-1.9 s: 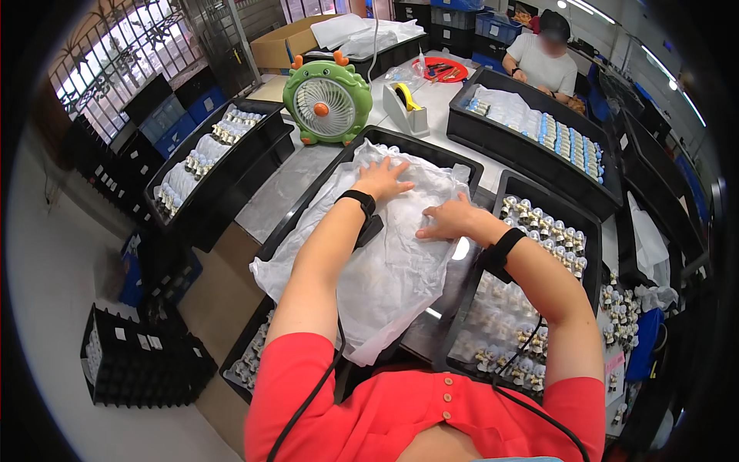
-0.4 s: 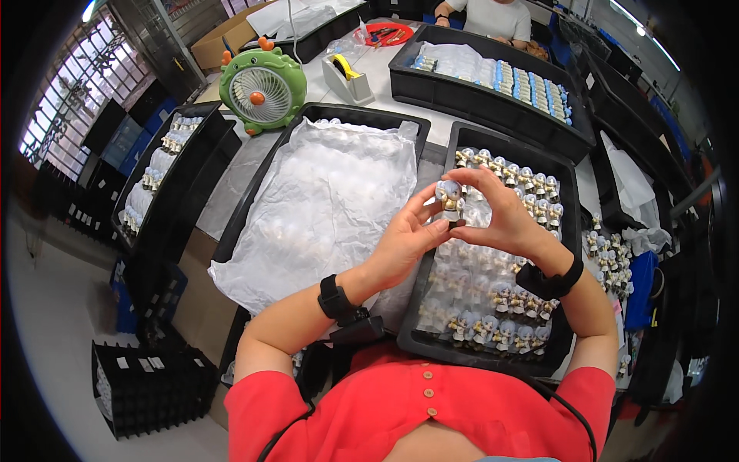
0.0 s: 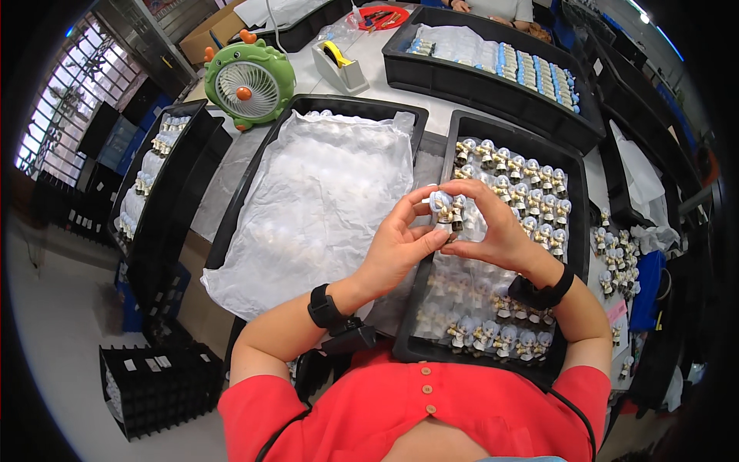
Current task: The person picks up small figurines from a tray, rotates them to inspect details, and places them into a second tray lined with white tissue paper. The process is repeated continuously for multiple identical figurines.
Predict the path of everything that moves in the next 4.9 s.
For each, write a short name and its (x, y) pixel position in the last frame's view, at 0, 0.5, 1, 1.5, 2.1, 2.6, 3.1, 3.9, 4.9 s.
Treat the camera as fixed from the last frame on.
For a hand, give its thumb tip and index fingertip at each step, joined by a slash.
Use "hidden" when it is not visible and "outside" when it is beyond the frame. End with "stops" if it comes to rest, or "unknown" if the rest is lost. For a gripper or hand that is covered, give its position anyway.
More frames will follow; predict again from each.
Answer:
white-haired figurine with gold trim: (442, 211) (442, 213) (440, 214) (444, 219) (450, 232) (465, 222) (468, 218) (449, 227) (435, 220)
left hand: (444, 233)/(434, 185) (446, 237)/(437, 190) (445, 240)/(436, 192) (429, 221)/(436, 196) (443, 234)/(448, 208) (401, 205)/(385, 172) (404, 210)/(385, 176) (442, 231)/(445, 192) (423, 217)/(439, 195)
right hand: (447, 250)/(447, 189) (450, 247)/(448, 193) (448, 247)/(445, 197) (448, 253)/(460, 182) (442, 263)/(448, 202) (449, 252)/(463, 188) (449, 249)/(462, 183) (439, 261)/(454, 183) (437, 261)/(443, 201)

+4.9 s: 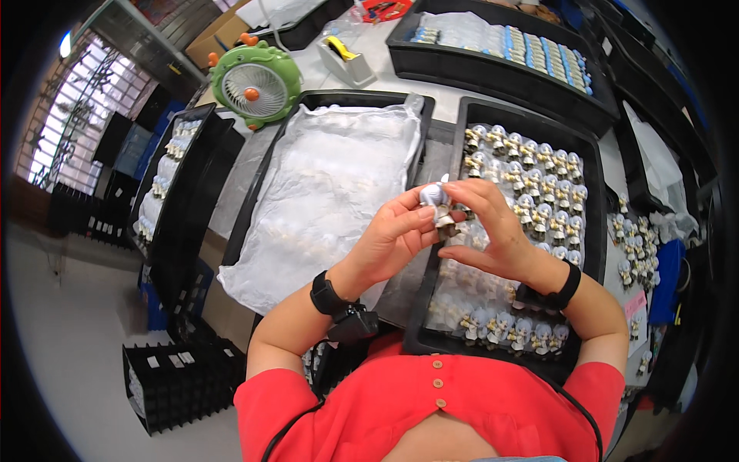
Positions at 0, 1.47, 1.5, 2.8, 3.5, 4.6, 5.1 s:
white-haired figurine with gold trim: (438, 209) (306, 131) (305, 132) (307, 138) stops
white-haired figurine with gold trim: hidden (468, 201) (468, 201) (461, 199) (456, 210) (455, 219) (456, 210)
left hand: (430, 207)/(448, 184) (313, 136)/(308, 121) (312, 136)/(306, 120) (459, 214)/(443, 169) (467, 227)/(449, 173) (460, 219)/(463, 194) (438, 192)/(467, 181)
right hand: (448, 251)/(449, 189) (466, 218)/(459, 198) (468, 215)/(461, 195) (468, 229)/(471, 149) (463, 245)/(465, 163) (450, 254)/(461, 196) (455, 246)/(479, 151)

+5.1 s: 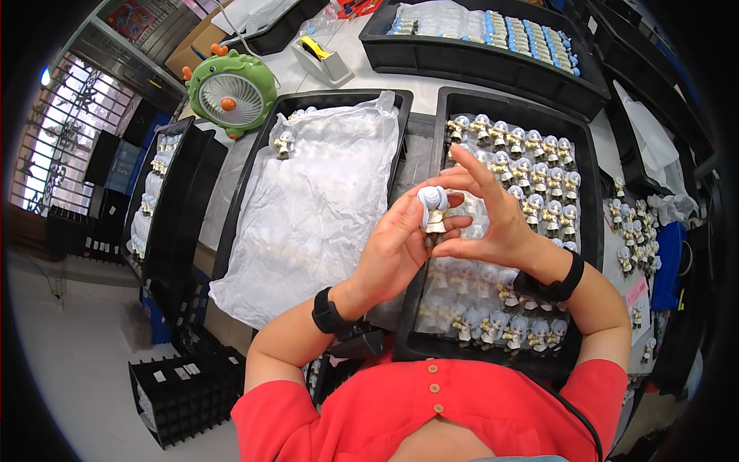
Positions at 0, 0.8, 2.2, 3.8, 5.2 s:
white-haired figurine with gold trim: (433, 214) (431, 211) (293, 128) (294, 147) (294, 147)
white-haired figurine with gold trim: (515, 200) (515, 200) hidden (478, 187) (454, 204)
left hand: (413, 194)/(446, 178) (401, 187)/(441, 175) (299, 129)/(293, 120) (447, 214)/(439, 175) (444, 456)/(504, 431)
right hand: (438, 249)/(454, 147) (442, 247)/(439, 158) (464, 189)/(459, 164) (478, 213)/(458, 141) (456, 230)/(457, 150)

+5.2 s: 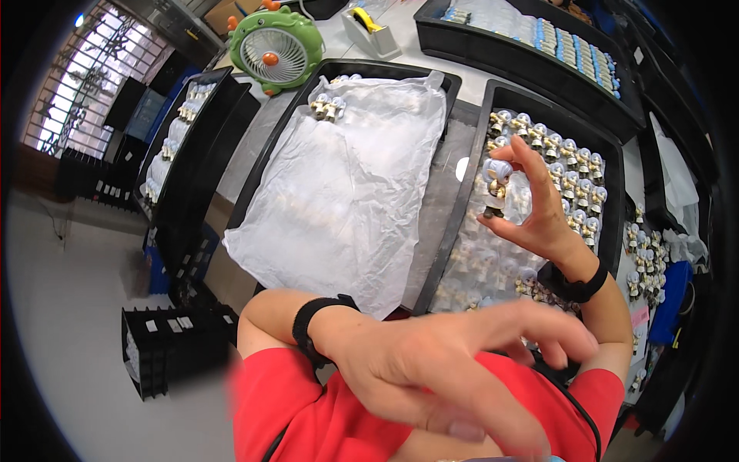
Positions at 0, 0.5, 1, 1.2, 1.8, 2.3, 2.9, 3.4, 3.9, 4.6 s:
white-haired figurine with gold trim: (497, 187) (497, 186) (497, 187) (496, 188) (487, 192) (485, 189) (486, 188) (482, 199) (483, 192) (345, 106)
left hand: (472, 434)/(535, 410) (463, 456)/outside (499, 426)/(574, 369) (485, 193)/(472, 192) (481, 199)/(474, 160) (478, 191)/(483, 156) (469, 186)/(476, 154) (473, 188)/(487, 170) (466, 177)/(494, 166) (353, 110)/(349, 103)
right hand: (488, 216)/(509, 136) (490, 212)/(510, 134) (490, 212)/(512, 132) (488, 216)/(508, 134) (482, 218)/(495, 146) (477, 223)/(503, 131) (476, 224)/(505, 129) (473, 229)/(491, 148) (470, 231)/(502, 130) (505, 178)/(532, 104)

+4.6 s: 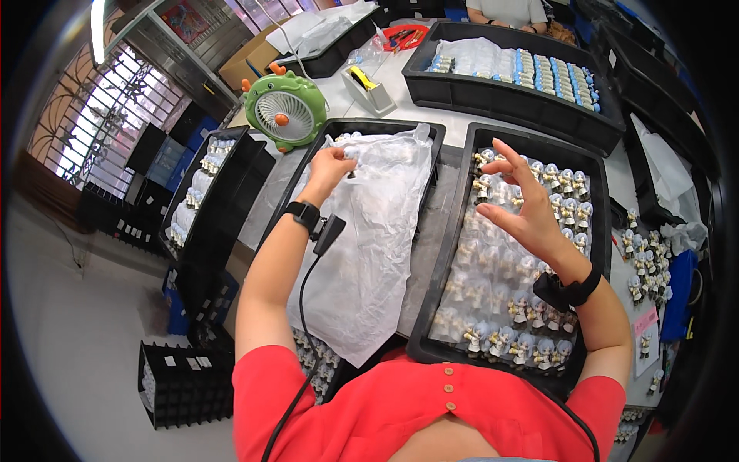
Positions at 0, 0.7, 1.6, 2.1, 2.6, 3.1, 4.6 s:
white-haired figurine with gold trim: hidden hidden (483, 206) (462, 226) (461, 227) (461, 226) (460, 218)
left hand: (356, 165)/(352, 159) (350, 167)/(345, 160) (462, 231)/(454, 190) (464, 234)/(460, 195) (450, 224)/(457, 191) (447, 224)/(456, 191) (438, 213)/(441, 197)
right hand: (483, 212)/(496, 141) (508, 191)/(510, 147) (485, 219)/(485, 182) (468, 254)/(462, 200) (462, 257)/(460, 195) (461, 259)/(460, 196) (462, 252)/(469, 176)

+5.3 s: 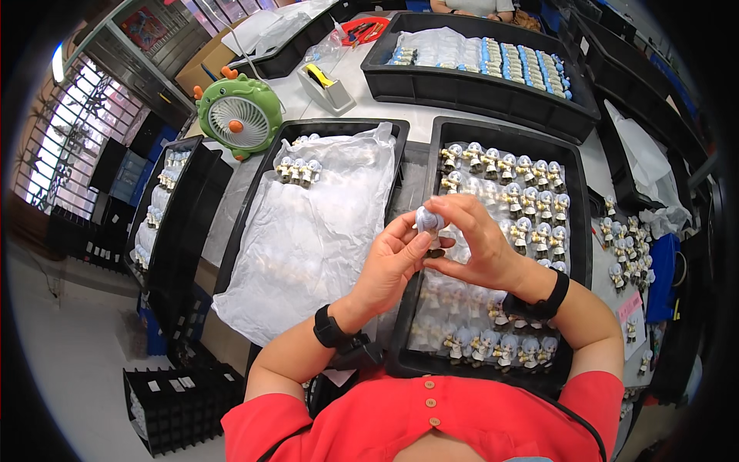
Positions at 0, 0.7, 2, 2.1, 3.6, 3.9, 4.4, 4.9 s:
white-haired figurine with gold trim: (431, 230) (426, 222) (396, 201) (386, 195) hidden (323, 180) stops
white-haired figurine with gold trim: (512, 198) (512, 198) hidden hidden hidden hidden (501, 191) (496, 186)
left hand: (425, 233)/(434, 211) (416, 226)/(433, 202) (375, 192)/(392, 170) (366, 183)/(383, 162) (348, 200)/(354, 172) (387, 293)/(403, 253) (457, 253)/(463, 239) (455, 250)/(461, 230)
right hand: (432, 259)/(431, 200) (438, 251)/(435, 193) (442, 239)/(439, 194) (446, 233)/(444, 192) (464, 181)/(460, 172) (457, 187)/(453, 181) (498, 193)/(496, 181) (495, 196)/(490, 169)

